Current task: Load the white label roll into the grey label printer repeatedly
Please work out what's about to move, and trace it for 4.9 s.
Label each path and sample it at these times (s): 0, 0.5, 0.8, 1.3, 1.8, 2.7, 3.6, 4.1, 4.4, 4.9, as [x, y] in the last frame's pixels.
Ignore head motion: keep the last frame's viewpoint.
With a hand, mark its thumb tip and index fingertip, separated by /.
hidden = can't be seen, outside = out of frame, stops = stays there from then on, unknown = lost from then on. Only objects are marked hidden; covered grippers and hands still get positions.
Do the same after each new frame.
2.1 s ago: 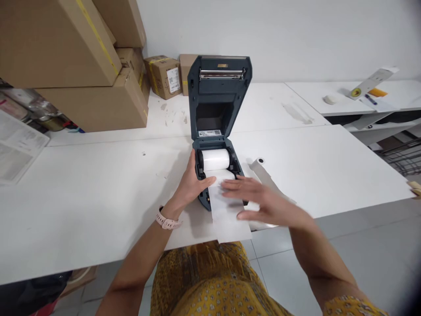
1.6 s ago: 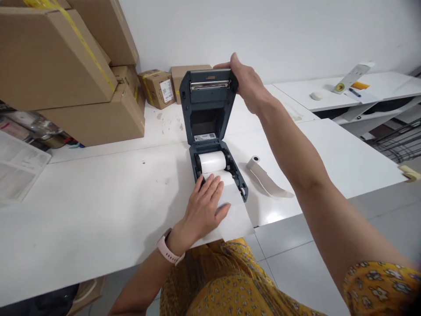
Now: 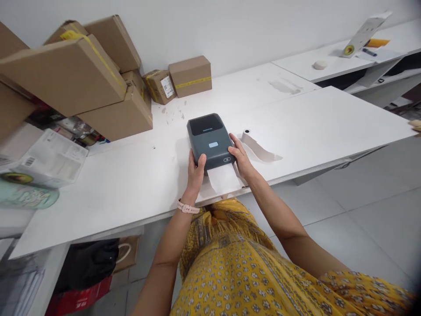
grey label printer: [210, 142] [210, 144] [209, 144] [209, 142] [205, 138] [208, 138] [209, 140] [203, 121] stops
left hand: [206, 155]/[201, 146] [213, 185]/[207, 179] [220, 179]/[218, 186] [222, 172]/[221, 184] [214, 176]/[215, 189] [197, 163]/[189, 152] [202, 166]/[190, 151] [190, 137]/[188, 135] [196, 142]/[190, 138] [195, 145]/[194, 137]
right hand: [228, 146]/[228, 133] [227, 148]/[231, 126] [225, 149]/[217, 139] [228, 148]/[213, 147] [215, 145]/[214, 148] [218, 160]/[213, 136] [233, 149]/[228, 133] [209, 69]/[204, 44] [196, 75]/[197, 58] [206, 148]/[195, 133]

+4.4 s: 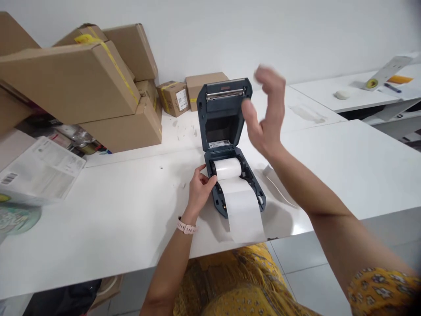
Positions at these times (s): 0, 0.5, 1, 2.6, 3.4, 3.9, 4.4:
large white label roll: [228, 169] [227, 168] [264, 139] [251, 147] stops
small white paper roll: [269, 170] hidden hidden hidden [227, 179] stops
right hand: [239, 106]/[240, 84] [225, 180]/[212, 159] [260, 143]/[258, 118] unknown

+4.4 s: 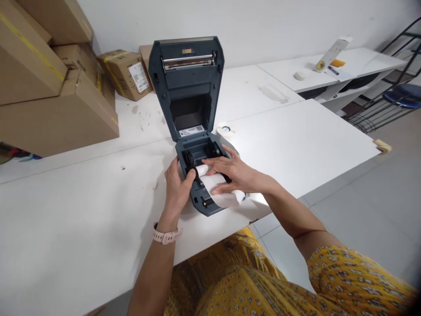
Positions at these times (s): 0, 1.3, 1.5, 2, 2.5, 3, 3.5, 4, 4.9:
grey label printer: hidden [195, 133] [195, 133] [195, 133] [195, 133] [195, 133] [199, 134] [209, 166] [214, 165]
right hand: [211, 194]/[206, 177] [211, 190]/[206, 175] [210, 193]/[205, 173] [218, 200]/[203, 158] [221, 202]/[203, 164] [242, 153]/[228, 126] [227, 19]/[197, 60] [240, 200]/[223, 184] [249, 198]/[231, 184]

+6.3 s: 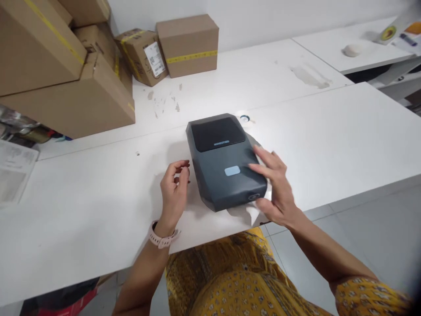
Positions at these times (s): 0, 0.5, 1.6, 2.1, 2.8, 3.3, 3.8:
grey label printer: [225, 162] [219, 135] [214, 126] [214, 127] [213, 130] stops
large white label roll: [245, 121] [245, 121] [245, 121] [245, 121] [245, 121] [245, 121] [280, 93]
small white paper roll: [219, 161] [219, 161] [218, 163] [217, 163] [276, 126] [265, 134] [256, 141]
left hand: [187, 166]/[189, 164] [205, 175]/[191, 156] [206, 161]/[187, 134] [201, 167]/[180, 133] [200, 162]/[182, 135] stops
right hand: [255, 201]/[246, 167] [272, 82]/[239, 31] [217, 155]/[211, 156] [216, 164]/[206, 159] [288, 130]/[276, 116] [258, 135]/[255, 108] [263, 94]/[240, 90]

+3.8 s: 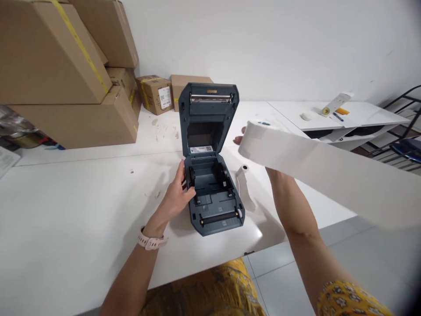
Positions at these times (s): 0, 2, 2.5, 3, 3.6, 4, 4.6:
grey label printer: [209, 160] [209, 156] [208, 156] [215, 176] [213, 187] [213, 184] [215, 189]
large white label roll: [259, 142] [208, 178] stops
left hand: [196, 185]/[182, 159] [205, 191]/[184, 165] [203, 200]/[209, 175] [225, 264]/[237, 255] [211, 231]/[213, 209] [210, 232]/[211, 213] [236, 250]/[226, 263]
right hand: [248, 141]/[232, 134] [214, 247]/[201, 215] [228, 81]/[217, 74] [283, 147]/[232, 143] [237, 206]/[221, 192] [240, 205]/[224, 195] [240, 205]/[223, 196]

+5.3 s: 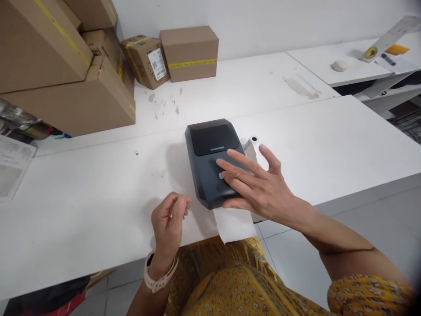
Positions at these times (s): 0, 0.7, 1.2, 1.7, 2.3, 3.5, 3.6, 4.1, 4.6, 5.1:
grey label printer: [216, 162] [218, 164] [222, 160] [210, 136] [212, 133] [210, 132] [211, 133] [211, 132] stops
large white label roll: [211, 154] [211, 154] [211, 154] [211, 154] [211, 153] [267, 149] stops
small white paper roll: [252, 143] [252, 143] [252, 143] [252, 143] [252, 143] [252, 143] [252, 143] [240, 143] [237, 143] [212, 163]
left hand: [181, 196]/[188, 204] [193, 187]/[190, 168] [178, 180]/[185, 158] [199, 155]/[187, 142] [195, 164]/[187, 142] stops
right hand: [222, 206]/[217, 187] [255, 184]/[248, 155] [279, 177]/[251, 139] outside [211, 166]/[200, 143] [288, 133]/[270, 117] [280, 125]/[265, 114] [242, 143]/[233, 147] [242, 149]/[237, 144] [210, 167]/[207, 162]

